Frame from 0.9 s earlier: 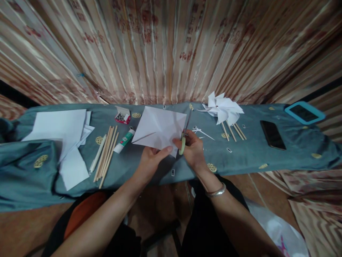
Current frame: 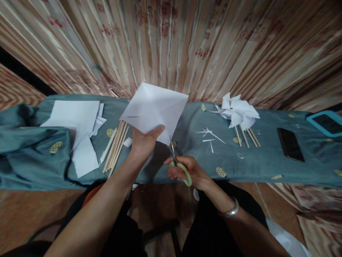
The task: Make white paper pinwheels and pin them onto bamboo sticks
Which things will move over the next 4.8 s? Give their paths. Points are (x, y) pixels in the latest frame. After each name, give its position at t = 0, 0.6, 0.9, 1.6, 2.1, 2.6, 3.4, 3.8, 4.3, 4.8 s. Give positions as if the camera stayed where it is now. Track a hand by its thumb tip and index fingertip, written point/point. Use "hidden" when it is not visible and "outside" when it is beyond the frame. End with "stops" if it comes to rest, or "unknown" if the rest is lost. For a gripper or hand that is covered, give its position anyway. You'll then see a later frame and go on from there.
white paper square: (156, 113) (160, 114) (160, 114) (159, 113) (158, 114) (163, 116) (167, 120) (169, 122) stops
green-handled scissors: (176, 161) (177, 159) (177, 158) (176, 157) (176, 158) (177, 157) (179, 156) stops
left hand: (166, 124)/(156, 116) (169, 125)/(157, 113) (170, 126)/(156, 112) (168, 125)/(155, 112) (166, 126)/(157, 114) (168, 132)/(161, 122) (170, 136)/(165, 133) (172, 138)/(168, 135) stops
right hand: (167, 170)/(165, 166) (169, 165)/(166, 163) (169, 166)/(167, 163) (168, 167)/(168, 163) (167, 168)/(168, 163) (167, 168)/(170, 162) (168, 165)/(171, 161) (169, 165)/(171, 161) stops

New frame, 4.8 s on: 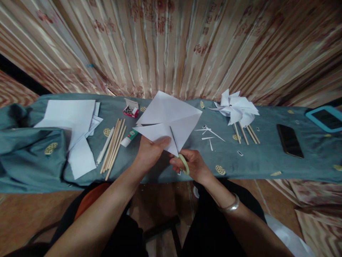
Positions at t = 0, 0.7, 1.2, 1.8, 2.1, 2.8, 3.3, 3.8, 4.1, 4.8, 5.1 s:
white paper square: (168, 122) (167, 122) (152, 117) (182, 150) (184, 138) (173, 124) (155, 112) (162, 115) stops
green-handled scissors: (178, 153) (178, 154) (203, 156) (210, 137) (214, 136) (202, 135) (183, 158) stops
left hand: (171, 138)/(167, 135) (170, 138)/(165, 133) (159, 132)/(150, 121) (178, 161)/(176, 150) (169, 137)/(176, 141) (164, 127)/(165, 121) (149, 117)/(150, 111) (153, 120)/(155, 115) stops
right hand: (167, 162)/(172, 162) (167, 162)/(170, 162) (200, 160)/(190, 159) (199, 144)/(197, 138) (200, 139)/(201, 134) (191, 132)/(190, 133) (176, 169)/(173, 164) (177, 168)/(174, 164) (176, 168)/(175, 165) (177, 171)/(175, 165) (176, 173)/(176, 164)

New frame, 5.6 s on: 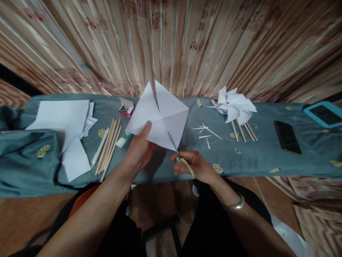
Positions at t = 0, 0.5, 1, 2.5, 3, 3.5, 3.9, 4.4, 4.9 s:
white paper square: (159, 118) (161, 119) (163, 121) (167, 124) (167, 123) (150, 114) (170, 137) (182, 130) (162, 113)
green-handled scissors: (180, 156) (180, 156) (180, 155) (183, 155) (182, 155) (187, 159) (215, 135) (212, 136) (198, 129)
left hand: (151, 122)/(153, 117) (152, 123)/(155, 120) (154, 125)/(157, 122) (158, 127)/(162, 124) (159, 125)/(163, 125) (144, 117)/(144, 108) (162, 133)/(162, 130) (153, 123)/(172, 130) (171, 124)/(163, 117)
right hand: (171, 170)/(172, 164) (170, 169)/(173, 163) (170, 168)/(172, 162) (170, 165)/(174, 160) (170, 163)/(174, 162) (183, 171)/(183, 169) (202, 141)/(203, 133) (196, 139)/(196, 134) (185, 130)/(183, 129)

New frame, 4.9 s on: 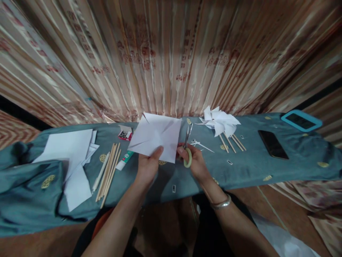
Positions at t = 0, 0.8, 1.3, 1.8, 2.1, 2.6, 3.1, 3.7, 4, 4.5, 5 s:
white paper square: (157, 136) (149, 137) (150, 137) (148, 138) (147, 139) (153, 141) (153, 140) (155, 139) (157, 141) (158, 143) (159, 143)
green-handled scissors: (187, 147) (171, 176) (171, 177) (169, 177) (170, 176) (172, 176) (170, 174) stops
left hand: (164, 146)/(158, 139) (161, 146)/(149, 136) (160, 147)/(147, 137) (158, 147)/(145, 136) (157, 148)/(147, 137) (161, 152)/(153, 142) (161, 152)/(155, 147) (162, 154)/(156, 151) (164, 156)/(157, 151) (165, 157)/(159, 153) (166, 157)/(161, 155)
right hand: (175, 150)/(175, 148) (165, 185)/(166, 183) (165, 188)/(166, 183) (164, 189)/(166, 183) (165, 189)/(167, 182) (166, 186)/(167, 181) (165, 186)/(166, 181) (165, 183)/(166, 179) (165, 182)/(167, 179) (165, 182)/(167, 176) (164, 181)/(170, 177)

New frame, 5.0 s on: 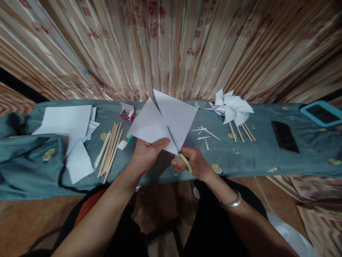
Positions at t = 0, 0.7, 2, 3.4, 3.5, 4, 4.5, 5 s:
white paper square: (165, 121) (152, 121) (163, 150) stops
green-handled scissors: (180, 154) (182, 157) (213, 135) (214, 144) stops
green and white glue stick: (128, 138) (128, 138) (128, 138) (164, 148) (172, 151) (179, 138) (170, 139) (176, 137)
white glue stick cap: (122, 144) (122, 144) (122, 144) (156, 157) (162, 159) (136, 138) (132, 139) (128, 140)
left hand: (171, 139)/(165, 137) (163, 135)/(155, 125) (160, 163)/(159, 159) (163, 158)/(165, 150) (169, 161)/(170, 152) (141, 140)/(143, 134) (139, 138)/(144, 132) (158, 161)/(162, 152)
right hand: (168, 164)/(173, 160) (175, 168)/(179, 161) (212, 139)/(217, 138) (190, 149)/(188, 142) (177, 157)/(173, 146) (183, 131)/(177, 136) (172, 139)/(170, 137) (175, 134)/(175, 135)

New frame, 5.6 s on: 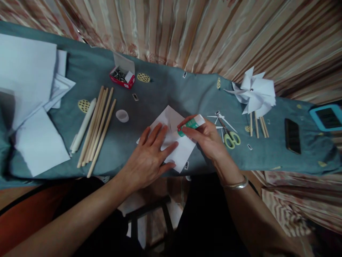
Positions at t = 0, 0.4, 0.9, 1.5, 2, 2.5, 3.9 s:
green and white glue stick: (191, 125) (186, 124) (182, 125) (180, 127) (182, 129) (185, 128) (183, 125)
right hand: (180, 128)/(182, 127) (175, 127)/(180, 126) (171, 129)/(176, 128) (169, 134)/(172, 132) (172, 137)/(174, 136) (175, 135)/(179, 134) (173, 128)/(177, 129)

